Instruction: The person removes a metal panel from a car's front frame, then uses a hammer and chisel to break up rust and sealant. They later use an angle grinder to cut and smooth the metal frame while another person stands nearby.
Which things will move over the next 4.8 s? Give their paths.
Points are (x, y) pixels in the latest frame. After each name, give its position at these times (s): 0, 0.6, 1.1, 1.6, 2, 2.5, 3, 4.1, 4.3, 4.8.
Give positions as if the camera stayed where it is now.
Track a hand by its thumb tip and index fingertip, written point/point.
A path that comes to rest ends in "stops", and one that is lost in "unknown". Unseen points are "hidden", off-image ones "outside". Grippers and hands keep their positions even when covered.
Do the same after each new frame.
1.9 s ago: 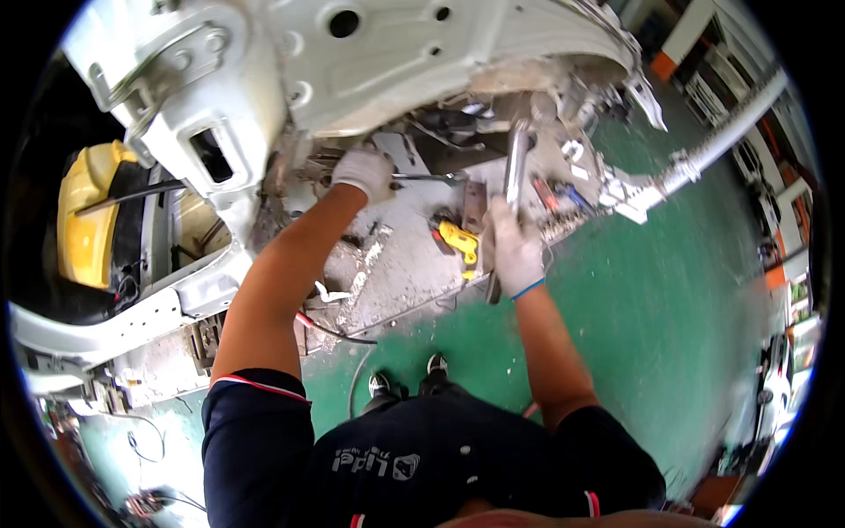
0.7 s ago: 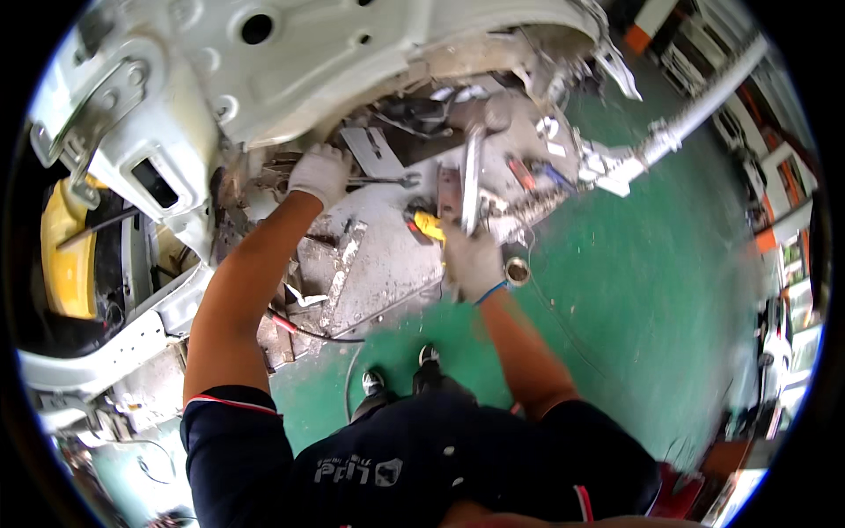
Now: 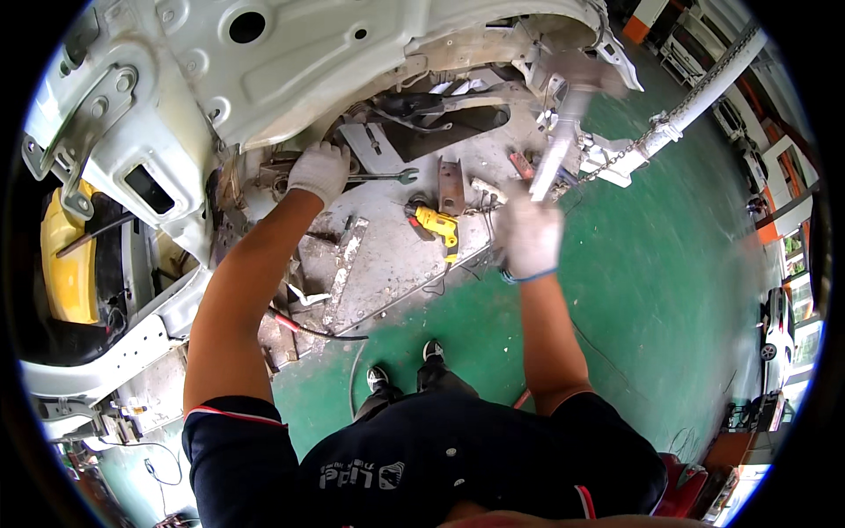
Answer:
metal-handled sledge hammer: (557, 143) (560, 157) (442, 194) (478, 173) (579, 249) (541, 385) (513, 385) (359, 265) stops
steel combination wrench: (370, 177) (368, 181) (366, 189) (367, 187) (364, 190) (378, 238) (412, 288) (346, 256) stops
left hand: (338, 172)/(340, 152) (340, 166)/(339, 154) (339, 171)/(341, 154) (337, 169)/(341, 152) (340, 180)/(357, 160) (378, 243)/(357, 239) (412, 293)/(412, 299) (345, 255)/(342, 256) (348, 271)/(347, 270) (340, 380)/(340, 380)
right hand: (507, 199)/(504, 204) (508, 221)/(508, 236) (427, 233)/(427, 234) (470, 173)/(468, 187) (517, 258)/(517, 262) (533, 370)/(531, 377) (508, 384)/(509, 387) (496, 413)/(495, 418) (500, 411)/(496, 413) (510, 367)/(515, 365)

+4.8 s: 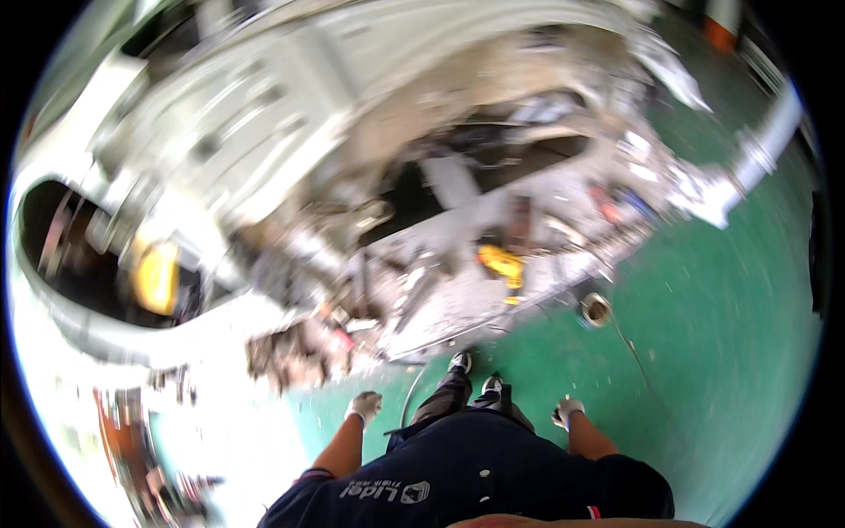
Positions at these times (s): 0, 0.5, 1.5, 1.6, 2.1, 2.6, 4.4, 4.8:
left hand: (379, 397)/(380, 397) (421, 493)/(420, 492) (423, 485)/(426, 486) (430, 480)/(432, 480) (505, 480)/(506, 475) (498, 465)/(498, 462) (219, 319)/(218, 318) (239, 303)/(233, 292)
right hand: (556, 419)/(562, 418) (535, 344)/(534, 347) (389, 228)/(387, 202) (375, 225)/(374, 206) (364, 228)/(369, 219) (371, 227)/(369, 214) (520, 385)/(523, 386) (488, 282)/(493, 272)

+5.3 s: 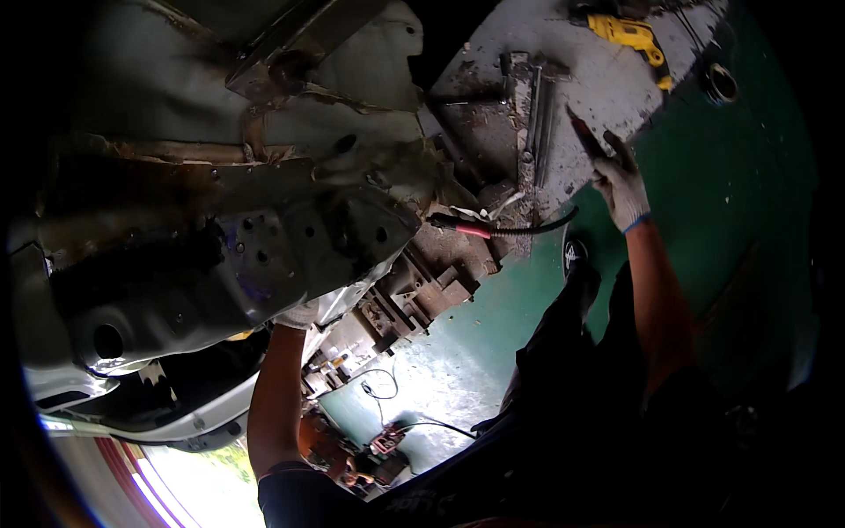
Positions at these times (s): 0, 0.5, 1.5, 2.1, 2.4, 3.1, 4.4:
red and black utility knife: (588, 140) (415, 216) (351, 205) (373, 205) (358, 208) (348, 208) (363, 204)
left hand: (321, 280)/(309, 252) (314, 263)/(302, 231) (317, 268)/(309, 239) (316, 270)/(305, 238) (317, 271)/(304, 236) (318, 267)/(303, 231) (319, 264)/(296, 224)
right hand: (601, 163)/(600, 142) (424, 248)/(410, 218) (393, 240)/(367, 209) (401, 242)/(373, 217) (394, 227)/(374, 205) (403, 227)/(374, 201) (379, 248)/(363, 214)

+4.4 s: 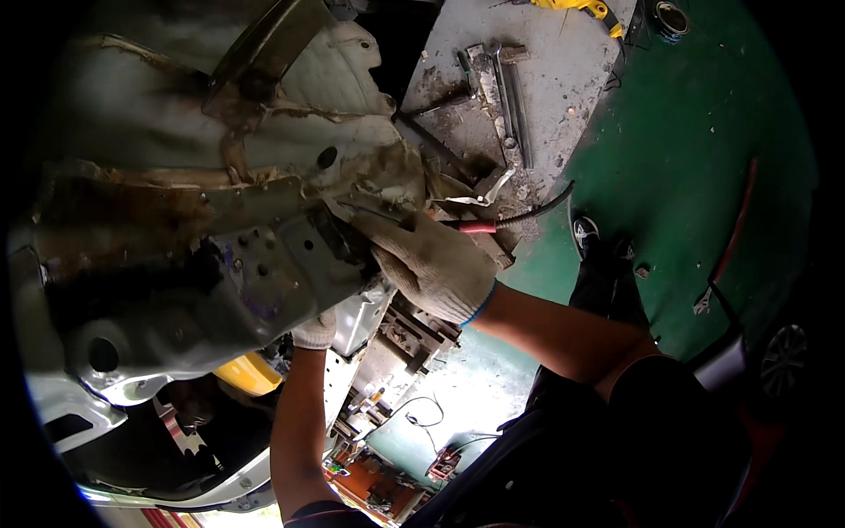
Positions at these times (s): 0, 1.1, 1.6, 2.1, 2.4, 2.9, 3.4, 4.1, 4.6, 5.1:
red and black utility knife: (357, 211) (563, 105) (544, 123) stops
claw hammer: hidden hidden hidden (291, 232) (291, 232) (306, 196) (276, 288) (485, 355) (382, 153) (345, 142)
left hand: (330, 292)/(300, 258) (321, 294)/(304, 272) (325, 289)/(304, 268) (340, 270)/(326, 269) (339, 268)/(321, 265) (321, 234)/(309, 224) (277, 329)/(278, 319) (333, 338)/(331, 318) (286, 280)/(296, 274) (284, 282)/(288, 271)
right hand: (383, 253)/(358, 221) (562, 119)/(569, 103) (602, 250)/(606, 246) (682, 219)/(680, 219) (676, 224)/(679, 224) (669, 297)/(669, 300) (612, 318)/(615, 300) (534, 363)/(542, 344) (448, 172)/(474, 134) (427, 149)/(451, 109)

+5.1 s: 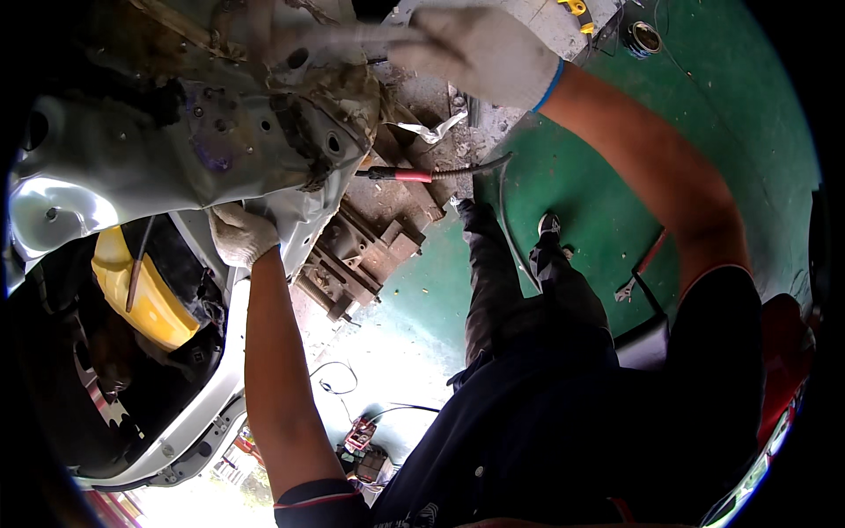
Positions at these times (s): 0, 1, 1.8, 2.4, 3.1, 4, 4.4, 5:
claw hammer: (330, 36) (363, 3) (376, 57) (369, 58) (381, 73) (364, 66) (402, 120) (417, 102)
right hand: (405, 57)/(430, 36) (400, 54)/(408, 22) (414, 72)/(438, 48) (402, 79)/(447, 57) (411, 96)/(451, 66) (401, 104)/(434, 83) (424, 135)/(457, 104) (439, 131)/(461, 124)

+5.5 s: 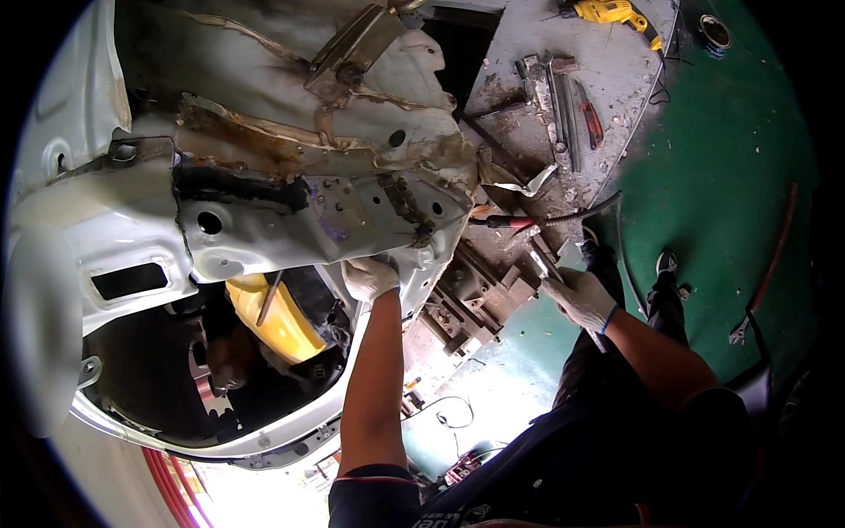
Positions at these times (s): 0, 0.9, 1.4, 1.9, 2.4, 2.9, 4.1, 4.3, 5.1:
red and black utility knife: (590, 119) (590, 119) (590, 119) (590, 119) (590, 119) (590, 119) (593, 141) (548, 166) (297, 242)
claw hammer: (554, 277) (324, 157) (332, 86) (346, 156) (355, 66) (593, 134) (613, 103) stops
right hand: (545, 282)/(554, 299) (369, 189)/(375, 159) (376, 149)/(378, 152) (371, 193)/(413, 195) (374, 138)/(379, 159) (594, 160)/(607, 160) (591, 166)/(592, 168) (547, 194)/(547, 166) (371, 303)/(342, 233)

